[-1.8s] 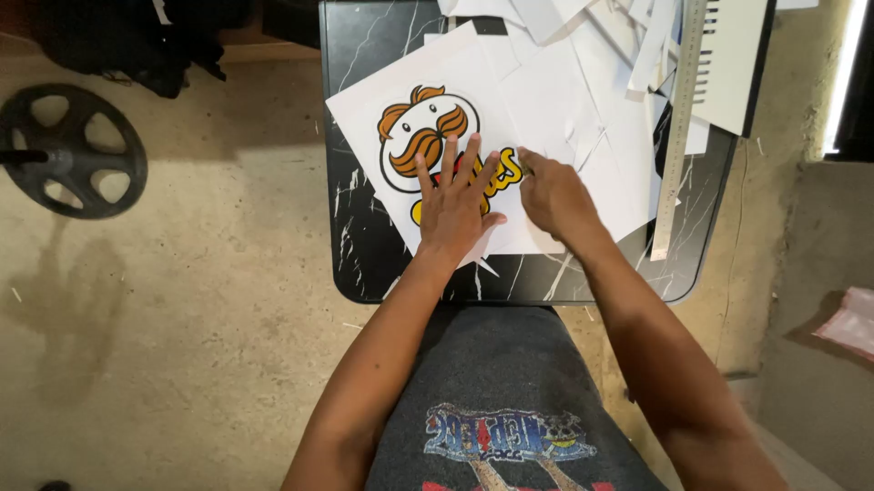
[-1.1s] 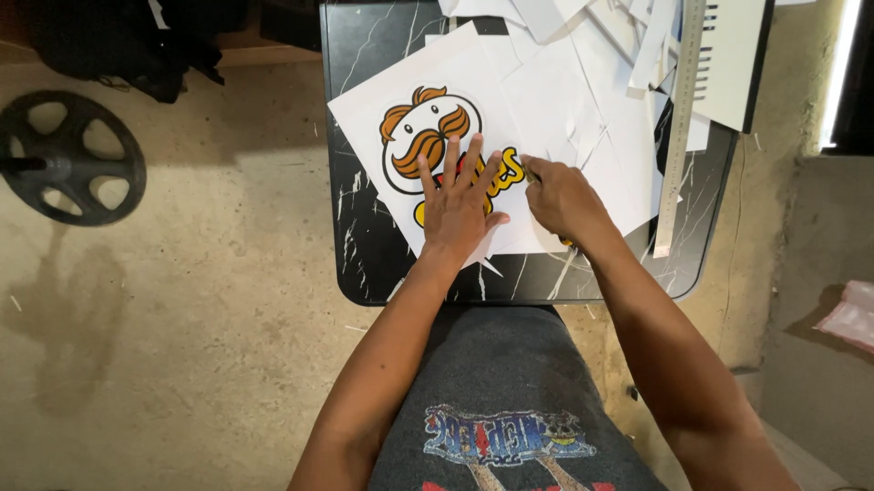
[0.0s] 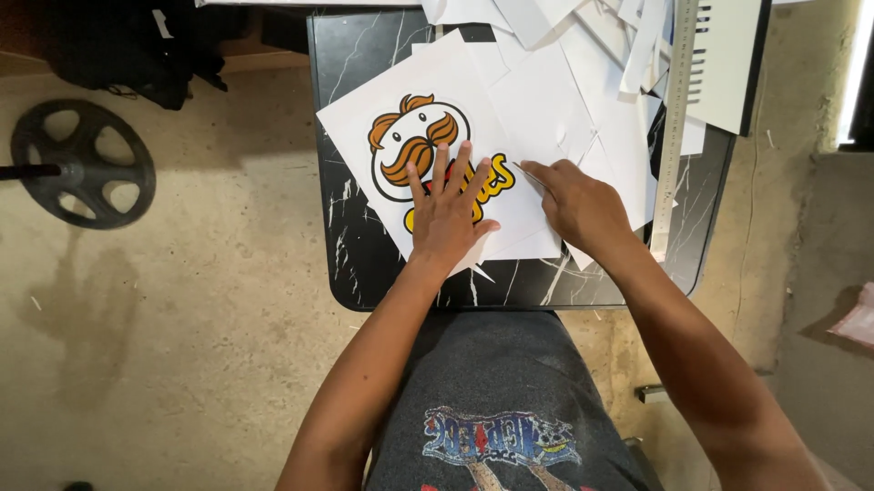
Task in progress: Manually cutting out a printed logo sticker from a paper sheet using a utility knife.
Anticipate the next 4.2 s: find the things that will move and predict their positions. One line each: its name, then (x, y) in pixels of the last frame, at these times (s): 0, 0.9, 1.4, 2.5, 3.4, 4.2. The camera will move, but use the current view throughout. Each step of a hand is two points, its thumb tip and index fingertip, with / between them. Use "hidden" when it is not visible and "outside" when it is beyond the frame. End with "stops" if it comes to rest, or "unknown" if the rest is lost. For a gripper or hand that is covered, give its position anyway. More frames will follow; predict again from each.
paper sheet with printed mustached logo: (422, 154) (422, 154) (422, 154) (422, 154) (422, 154) (431, 171)
left hand: (499, 228)/(488, 160) (499, 227)/(489, 159) (499, 229)/(490, 159) (500, 227)/(490, 158) (498, 225)/(487, 157) (475, 227)/(488, 162)
right hand: (545, 193)/(525, 164) (545, 195)/(524, 165) (544, 193)/(523, 164) (542, 196)/(527, 167) (536, 214)/(526, 182) (559, 225)/(548, 191)

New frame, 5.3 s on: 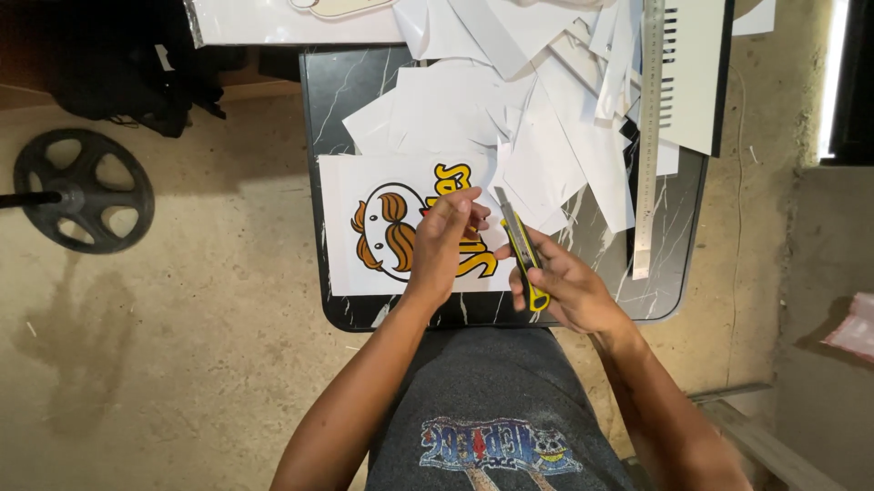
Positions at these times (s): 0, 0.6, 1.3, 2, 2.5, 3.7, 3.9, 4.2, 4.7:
yellow and black utility knife: (522, 254) (520, 259) (520, 263) (518, 259) (514, 262) (468, 203) (439, 182) (426, 180) (473, 237)
slim yellow spare-blade holder: hidden hidden hidden hidden hidden hidden (485, 248) (554, 230) (480, 136)
left hand: (464, 202)/(482, 194) (489, 208)/(489, 216) (491, 213)/(493, 222) (485, 209)/(489, 215) (484, 217)/(487, 222) (448, 176)/(478, 175) (417, 154)/(446, 151) (410, 158)/(441, 150) (467, 223)/(493, 222)
right hand: (530, 270)/(513, 226) (533, 261)/(515, 232) (527, 267)/(513, 231) (528, 266)/(510, 231) (520, 265)/(504, 234) (492, 260)/(472, 256) (504, 279)/(483, 276) (558, 263)/(537, 259) (479, 167)/(478, 180)

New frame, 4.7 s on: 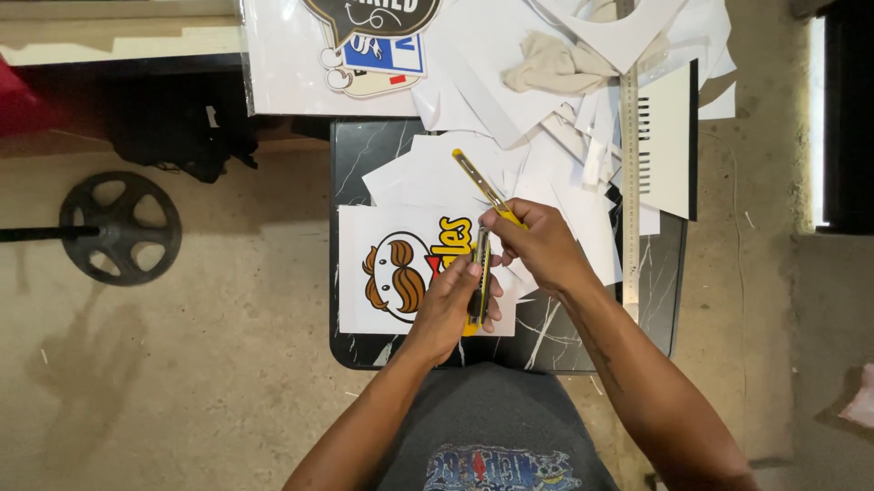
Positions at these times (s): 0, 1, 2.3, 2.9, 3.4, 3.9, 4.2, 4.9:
yellow and black utility knife: (479, 278) (440, 247) (441, 220) (444, 229) (444, 226) (447, 246) (464, 262) (459, 256)
slim yellow spare-blade holder: (488, 191) (504, 220) (484, 245) (484, 247) (487, 241) (498, 227) (490, 234) (483, 235)
thin metal knife blade: hidden (474, 251) (475, 223) (478, 235) (480, 229) hidden hidden hidden
left hand: (474, 265)/(498, 266) (472, 245)/(467, 244) (480, 218)/(458, 209) (474, 217)/(471, 216) (467, 216)/(475, 207) (451, 228)/(465, 220) (466, 241)/(499, 232) (456, 230)/(478, 212)
right hand: (486, 216)/(485, 228) (516, 231)/(493, 236) (496, 252)/(480, 261) (494, 257)/(483, 266) (499, 258)/(480, 264) (499, 255)/(488, 253) (506, 257)/(487, 256) (478, 284)/(483, 242)

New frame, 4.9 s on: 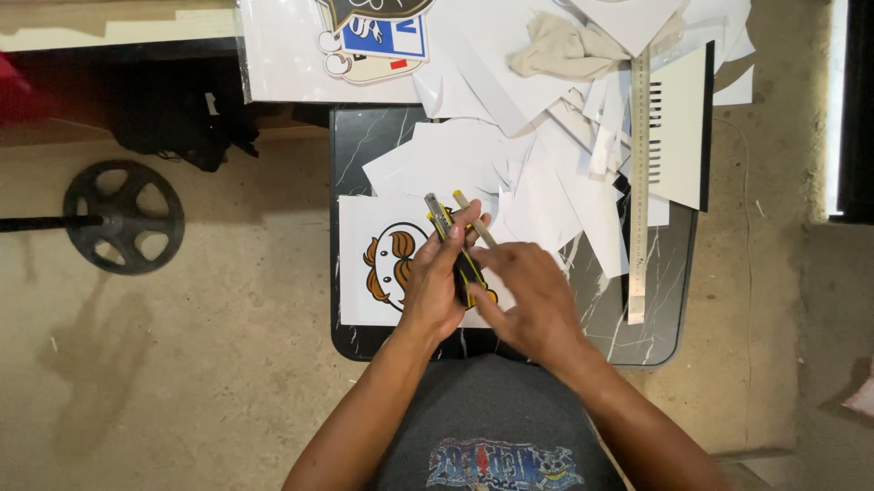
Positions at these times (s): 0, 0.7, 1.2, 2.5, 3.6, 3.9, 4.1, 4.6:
yellow and black utility knife: (456, 254) (439, 250) (439, 251) (401, 225) (425, 243) (427, 244) (432, 247) (426, 253)
slim yellow spare-blade holder: (481, 232) (471, 231) (475, 236) (482, 287) (485, 294) (484, 294) (482, 295) hidden
small black knife slider: hidden hidden hidden (548, 330) hidden hidden hidden (526, 297)
left hand: (453, 227)/(476, 208) (429, 220)/(456, 203) (431, 227)/(460, 204) (380, 197)/(411, 182) (409, 217)/(441, 199) (410, 221)/(441, 202) (414, 225)/(445, 204) (405, 226)/(434, 208)
right hand: (475, 283)/(479, 241) (465, 303)/(468, 285) (509, 273)/(499, 259) (522, 327)/(515, 314) (499, 314)/(500, 295) (497, 312)/(506, 293) (494, 311)/(503, 293) (533, 296)/(516, 257)

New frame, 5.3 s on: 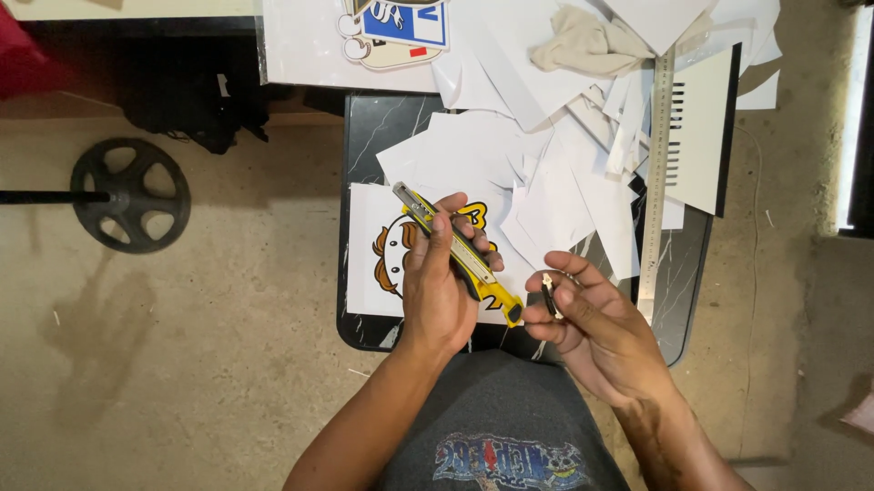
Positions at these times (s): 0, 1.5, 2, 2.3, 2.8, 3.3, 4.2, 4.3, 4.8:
yellow and black utility knife: (452, 247) (455, 246) (455, 247) (454, 251) (448, 253) (446, 258) (456, 264) stops
small black knife slider: (550, 296) (508, 293) (506, 294) (504, 293) (495, 299) (495, 301) hidden hidden hidden
left hand: (433, 217)/(461, 201) (433, 225)/(473, 204) (434, 226)/(473, 205) (433, 233)/(474, 210) (424, 240)/(465, 213) (423, 247)/(467, 220) (433, 249)/(474, 228) (459, 258)/(472, 235) (484, 276)/(468, 219)
right hand: (564, 289)/(548, 260) (504, 307)/(515, 280) (503, 306)/(512, 284) (505, 307)/(513, 289) (497, 313)/(499, 294) (497, 310)/(508, 293) (492, 310)/(496, 298) (493, 311)/(497, 297) (502, 311)/(506, 289)

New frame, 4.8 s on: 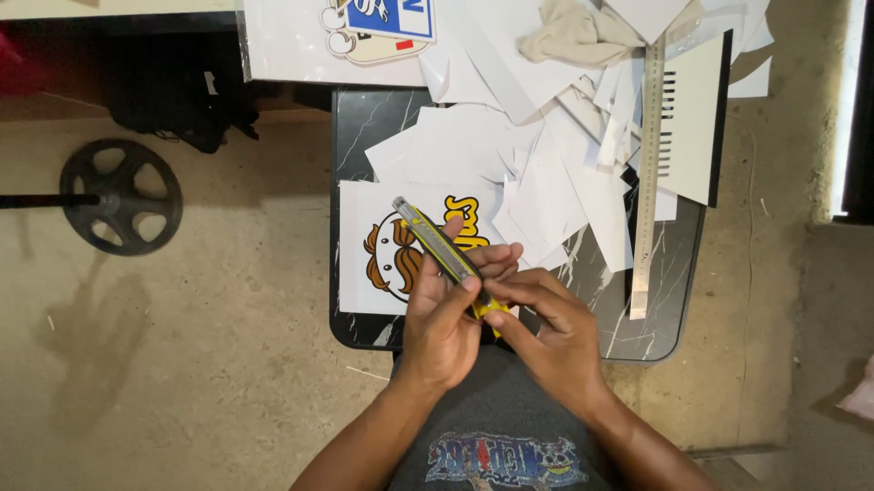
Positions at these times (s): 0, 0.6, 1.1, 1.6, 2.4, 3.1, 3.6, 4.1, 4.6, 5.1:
yellow and black utility knife: (448, 259) (465, 266) (475, 267) (486, 265) (494, 277) (497, 275) (500, 276) (494, 278) (518, 278) (522, 256)
left hand: (474, 277)/(459, 218) (486, 292)/(485, 226) (486, 290)/(504, 252) (485, 275)/(517, 250) (474, 258)/(519, 258) (467, 257)/(513, 254) (478, 265)/(521, 259) (466, 257)/(514, 255) (484, 269)/(517, 246) (464, 277)/(465, 229)
right hand: (494, 311)/(498, 288) (510, 336)/(534, 324) (512, 335)/(543, 325) (516, 305)/(505, 281) (516, 311)/(483, 309) (543, 283)/(486, 294) (527, 291)/(498, 293) (510, 306)/(481, 283) (534, 282)/(501, 286) (511, 259)/(511, 263)

